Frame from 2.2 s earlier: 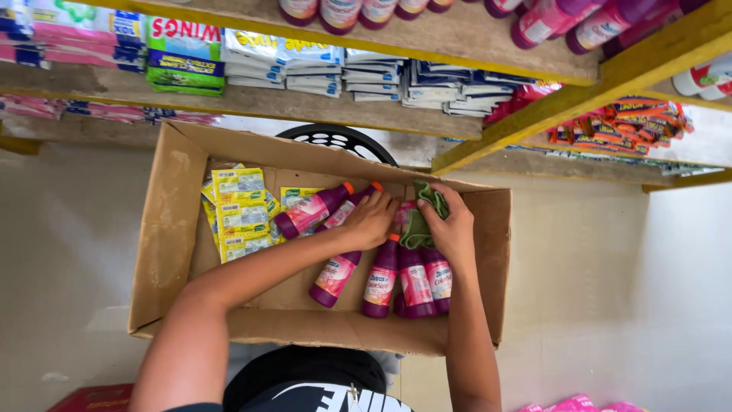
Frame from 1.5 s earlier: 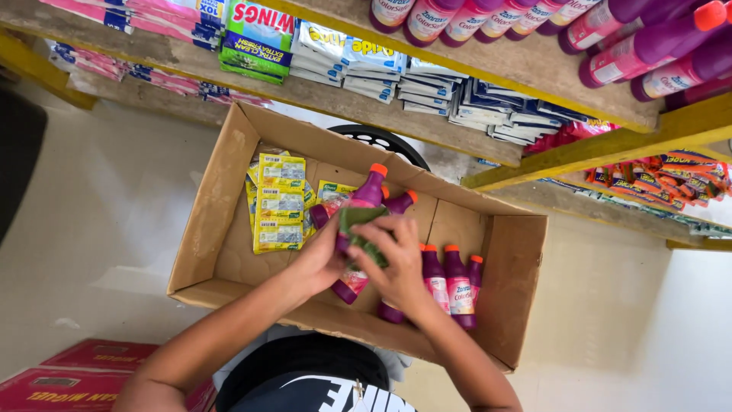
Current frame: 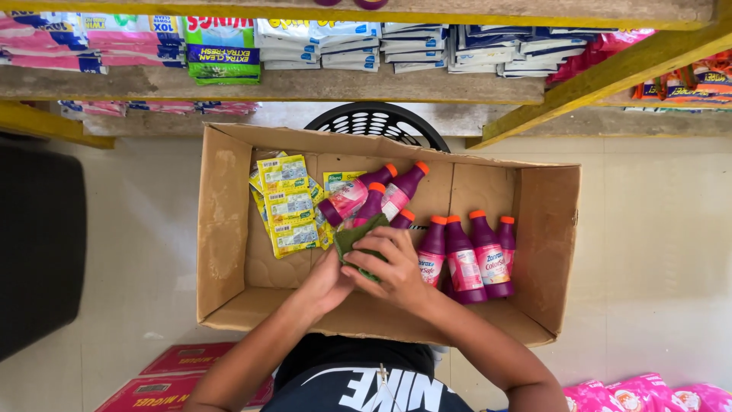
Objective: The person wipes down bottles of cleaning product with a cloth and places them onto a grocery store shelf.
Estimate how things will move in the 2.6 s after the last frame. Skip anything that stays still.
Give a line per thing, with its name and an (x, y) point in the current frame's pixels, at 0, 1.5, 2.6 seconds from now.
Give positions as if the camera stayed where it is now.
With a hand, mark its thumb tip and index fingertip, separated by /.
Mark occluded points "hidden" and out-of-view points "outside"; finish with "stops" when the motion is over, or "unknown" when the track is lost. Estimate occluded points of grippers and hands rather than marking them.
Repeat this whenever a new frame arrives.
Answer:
purple bleach bottle with orange cap: (363, 222) (357, 225) (364, 240)
green cloth: (361, 244) (356, 257) (380, 242)
left hand: (343, 226)/(368, 236) (336, 218)/(355, 212) (345, 223)/(365, 226)
right hand: (343, 267)/(346, 256) (344, 262)/(345, 250) (367, 238)/(368, 225)

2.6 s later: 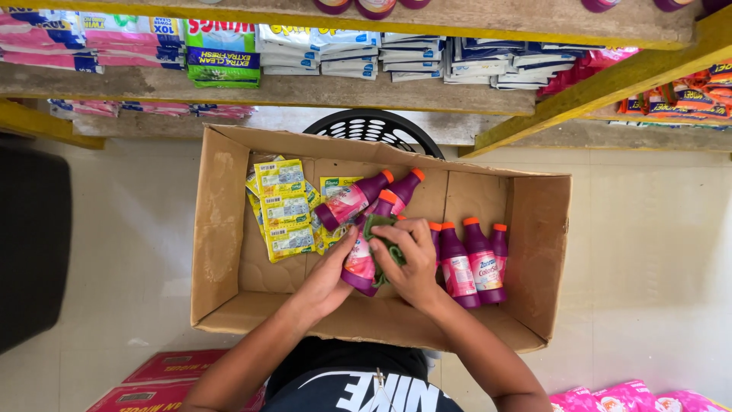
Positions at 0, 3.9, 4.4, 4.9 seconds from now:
purple bleach bottle with orange cap: (368, 243) (376, 233) stops
green cloth: (385, 245) (394, 267) stops
right hand: (373, 240)/(373, 227) (380, 234)/(388, 193) stops

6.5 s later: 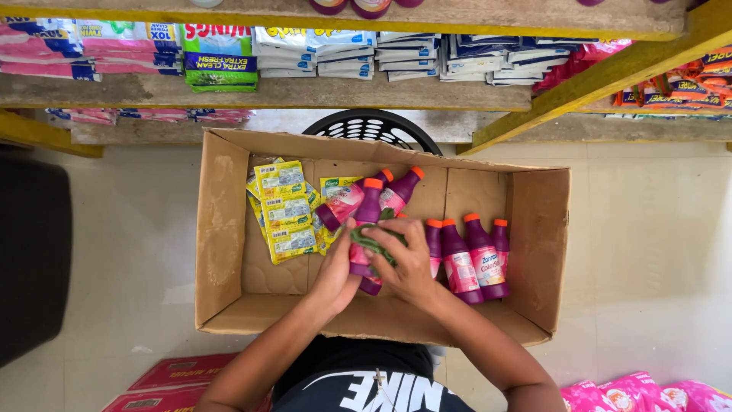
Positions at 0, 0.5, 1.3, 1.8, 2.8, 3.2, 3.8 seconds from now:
purple bleach bottle with orange cap: (366, 229) (387, 249) (372, 247) (370, 250) (352, 238) (361, 249) (363, 249)
green cloth: (377, 239) (432, 208) (392, 229) (389, 234) (350, 269) (366, 253) (369, 252)
left hand: (346, 220)/(371, 221) (372, 234)/(388, 240) (355, 230)/(372, 215) (357, 231)/(369, 218) (333, 225)/(355, 229) (341, 230)/(362, 239) (345, 232)/(359, 241)
right hand: (367, 247)/(366, 226) (462, 199)/(460, 178) (376, 242)/(376, 218) (374, 241)/(381, 225) (340, 282)/(344, 267) (354, 262)/(359, 247) (356, 264)/(361, 250)

